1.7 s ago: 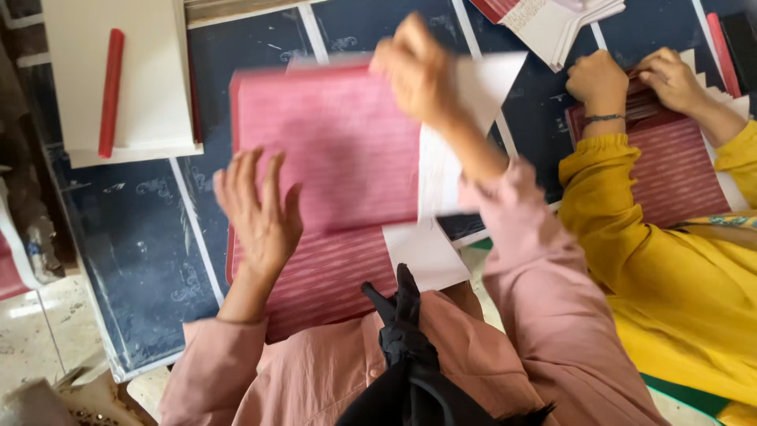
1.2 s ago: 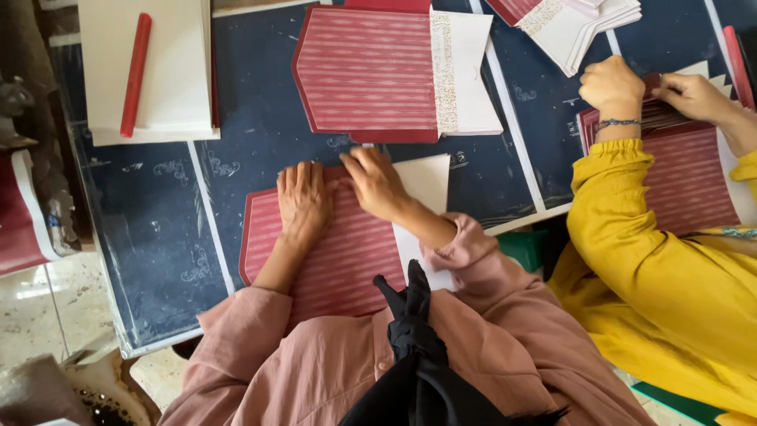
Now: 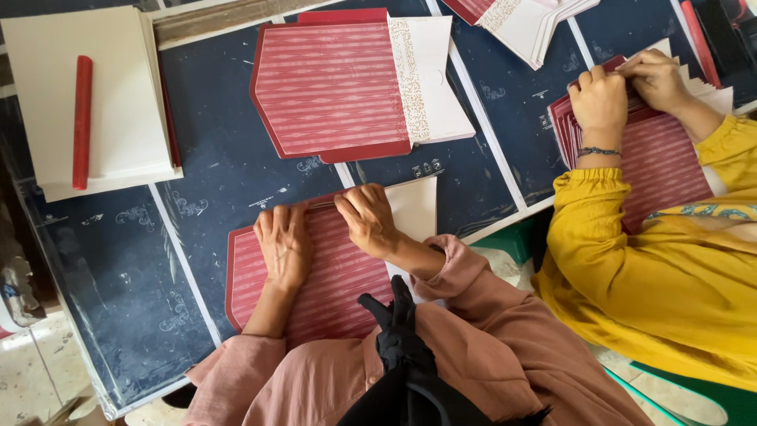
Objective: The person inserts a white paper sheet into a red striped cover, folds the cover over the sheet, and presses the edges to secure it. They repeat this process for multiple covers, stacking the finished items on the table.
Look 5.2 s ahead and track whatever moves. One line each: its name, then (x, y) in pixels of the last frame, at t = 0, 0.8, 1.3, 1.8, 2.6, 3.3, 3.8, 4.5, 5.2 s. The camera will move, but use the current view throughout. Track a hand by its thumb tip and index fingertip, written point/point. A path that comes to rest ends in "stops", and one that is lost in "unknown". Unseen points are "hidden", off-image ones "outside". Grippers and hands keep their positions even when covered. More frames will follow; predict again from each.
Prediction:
red striped cover with white flap: (331, 263) (346, 98) (344, 87) (344, 87) (344, 87) (344, 87) hidden hidden hidden
red striped cover with white flap: hidden (336, 268) (336, 271) (332, 272) (329, 264) (335, 256) (343, 181) (352, 90) (352, 90)
red striped cover with gold-patterned white flap: hidden hidden hidden hidden hidden hidden (347, 290) (337, 276) (333, 275)
left hand: (297, 224)/(305, 206) (325, 215)/(306, 184) (308, 214)/(308, 205) (301, 232)/(311, 212) (295, 222)/(300, 202) (313, 243)/(298, 211) (300, 216)/(284, 198) (311, 222)/(289, 206) (315, 227)/(297, 200)
right hand: (345, 203)/(337, 202) (329, 108)/(321, 96) (339, 210)/(325, 200) (334, 213)/(333, 207) (342, 202)/(330, 194) (346, 179)/(347, 186) unknown

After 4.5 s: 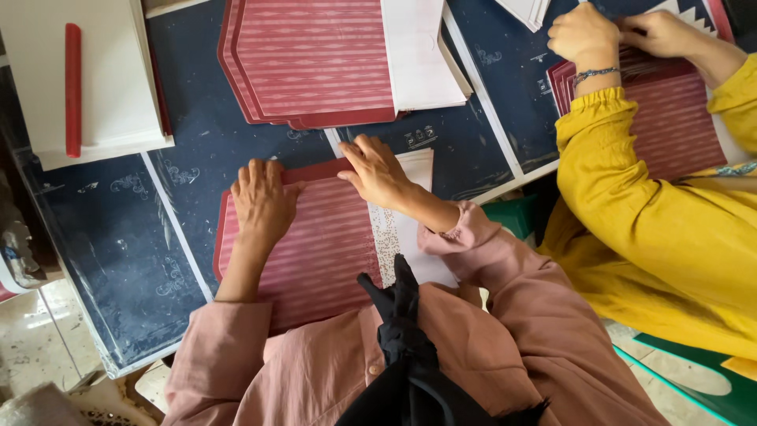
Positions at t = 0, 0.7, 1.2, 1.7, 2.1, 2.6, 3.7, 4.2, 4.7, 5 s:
red striped cover with gold-patterned white flap: (329, 243) (323, 241) (324, 238) (323, 231) (324, 239) hidden (327, 48) hidden hidden hidden
red striped cover with white flap: hidden hidden hidden hidden hidden (326, 220) (333, 215) (332, 70) (350, 154) (342, 136)
left hand: (302, 189)/(279, 173) (303, 191)/(284, 164) (297, 180)/(294, 165) (280, 180)/(297, 171) (287, 197)/(295, 181) (301, 167)/(280, 140) (283, 194)/(275, 171) (304, 192)/(291, 168) (339, 231)/(329, 209) (325, 230)/(274, 195)
right hand: (342, 174)/(340, 146) (338, 176)/(354, 162) (327, 172)/(324, 159) (340, 165)/(325, 162) (331, 173)/(328, 175) unknown

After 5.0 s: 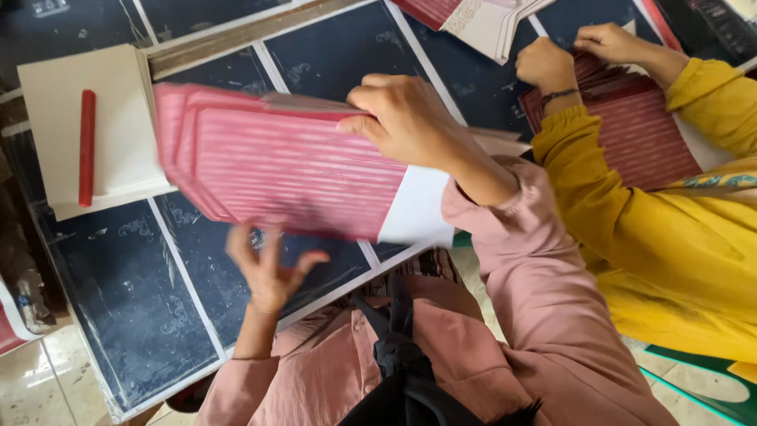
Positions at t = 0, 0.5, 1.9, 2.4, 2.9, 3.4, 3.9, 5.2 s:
red striped cover with white flap: (331, 168) (334, 184) (296, 159) (319, 270) (318, 272) (321, 275) (328, 263) (324, 265)
left hand: (322, 257)/(272, 226) (246, 255)/(175, 221) (234, 230)/(201, 236) (267, 252)/(253, 222) (275, 260)/(251, 233) (314, 214)/(298, 191) (295, 209)/(301, 196) (296, 222)/(295, 208)
right hand: (336, 129)/(379, 121) (320, 218)/(325, 156) (426, 154)/(445, 179) (398, 236)/(395, 224) (331, 209)/(329, 165) (332, 199)/(324, 186) (341, 195)/(329, 187) (335, 202)/(328, 198)

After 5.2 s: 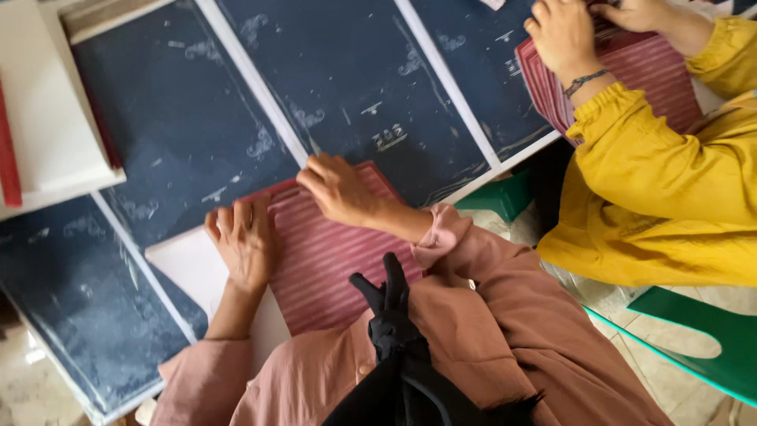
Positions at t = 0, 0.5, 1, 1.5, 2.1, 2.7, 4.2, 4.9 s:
red striped cover with gold-patterned white flap: hidden (300, 269) (286, 276) (286, 278) (284, 282) (284, 292) (292, 96) (292, 96)
red striped cover with white flap: (305, 258) (327, 84) (345, 84) (345, 84) (345, 84) (345, 84) hidden hidden
left hand: (267, 217)/(265, 201) (285, 203)/(240, 176) (260, 213)/(258, 200) (258, 221)/(261, 209) (262, 225)/(267, 216) (259, 245)/(247, 223) (267, 245)/(262, 221) (280, 276)/(268, 253)
right hand: (311, 189)/(303, 186) (354, 53)/(355, 19) (303, 192)/(286, 189) (296, 208)/(282, 186) (292, 209)/(291, 207) (296, 205)/(296, 205) (303, 225)/(291, 210) (306, 222)/(302, 224)

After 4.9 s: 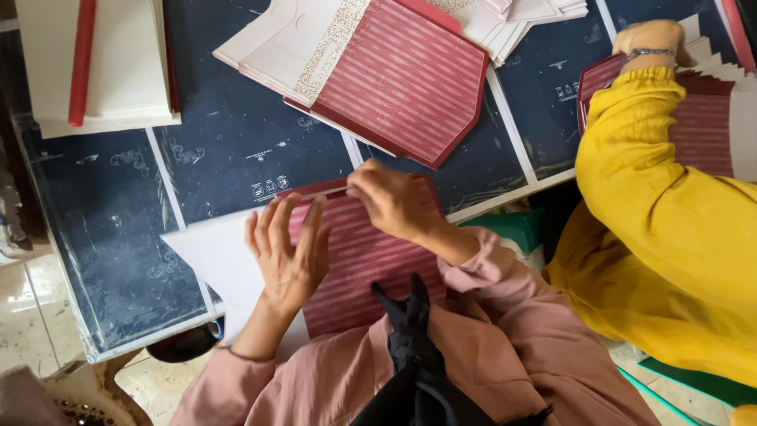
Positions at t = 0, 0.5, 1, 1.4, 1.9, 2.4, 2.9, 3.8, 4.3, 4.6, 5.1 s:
red striped cover with white flap: hidden hidden hidden hidden (338, 249) (338, 257) (341, 260) (356, 79) (363, 66) (315, 123) (317, 156)
red striped cover with white flap: hidden (334, 253) (332, 255) (334, 258) (381, 70) (381, 66) (381, 66) hidden hidden hidden hidden
red striped cover with white flap: (325, 260) (372, 69) (372, 69) (372, 69) hidden hidden hidden hidden hidden hidden hidden
left hand: (324, 224)/(319, 198) (324, 201)/(303, 168) (301, 202)/(309, 188) (306, 214)/(313, 194) (326, 202)/(305, 162) (305, 203)/(316, 186) (311, 214)/(322, 194) (325, 203)/(298, 169) (329, 201)/(287, 163) (296, 187)/(242, 151) (262, 187)/(217, 178)
right hand: (355, 184)/(351, 184) (335, 174)/(329, 151) (348, 190)/(335, 187) (346, 192)/(341, 193) (374, 124)/(358, 109) (350, 190)/(338, 184) (351, 193)/(348, 193) (422, 29)/(432, 42) (414, 27)/(437, 8) (374, 104)/(399, 89) (380, 111)/(395, 110)

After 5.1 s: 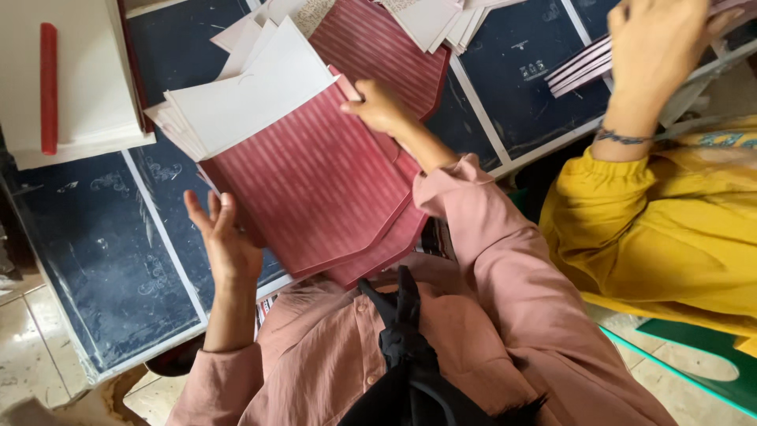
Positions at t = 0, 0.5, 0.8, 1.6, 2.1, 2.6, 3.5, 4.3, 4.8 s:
red striped cover with white flap: (284, 160) (233, 216) (233, 217) hidden hidden hidden hidden hidden hidden
red striped cover with gold-patterned white flap: (367, 50) (367, 50) (349, 63) (263, 140) (261, 136) (258, 162) (299, 184) (286, 173) (276, 198)
left hand: (231, 196)/(187, 193) (197, 266)/(180, 250) (200, 270)/(183, 254) (238, 255)/(180, 224) (174, 316)/(75, 205) (244, 247)/(178, 222) (193, 296)/(108, 240) (208, 235)/(127, 254) unknown
right hand: (342, 109)/(357, 107) (327, 125)/(340, 116) (328, 120)/(334, 110) (337, 135)/(367, 71) (404, 107)/(451, 57) (374, 152)/(384, 110) (412, 190)/(414, 153) (391, 173)/(426, 182) (371, 172)/(400, 84)

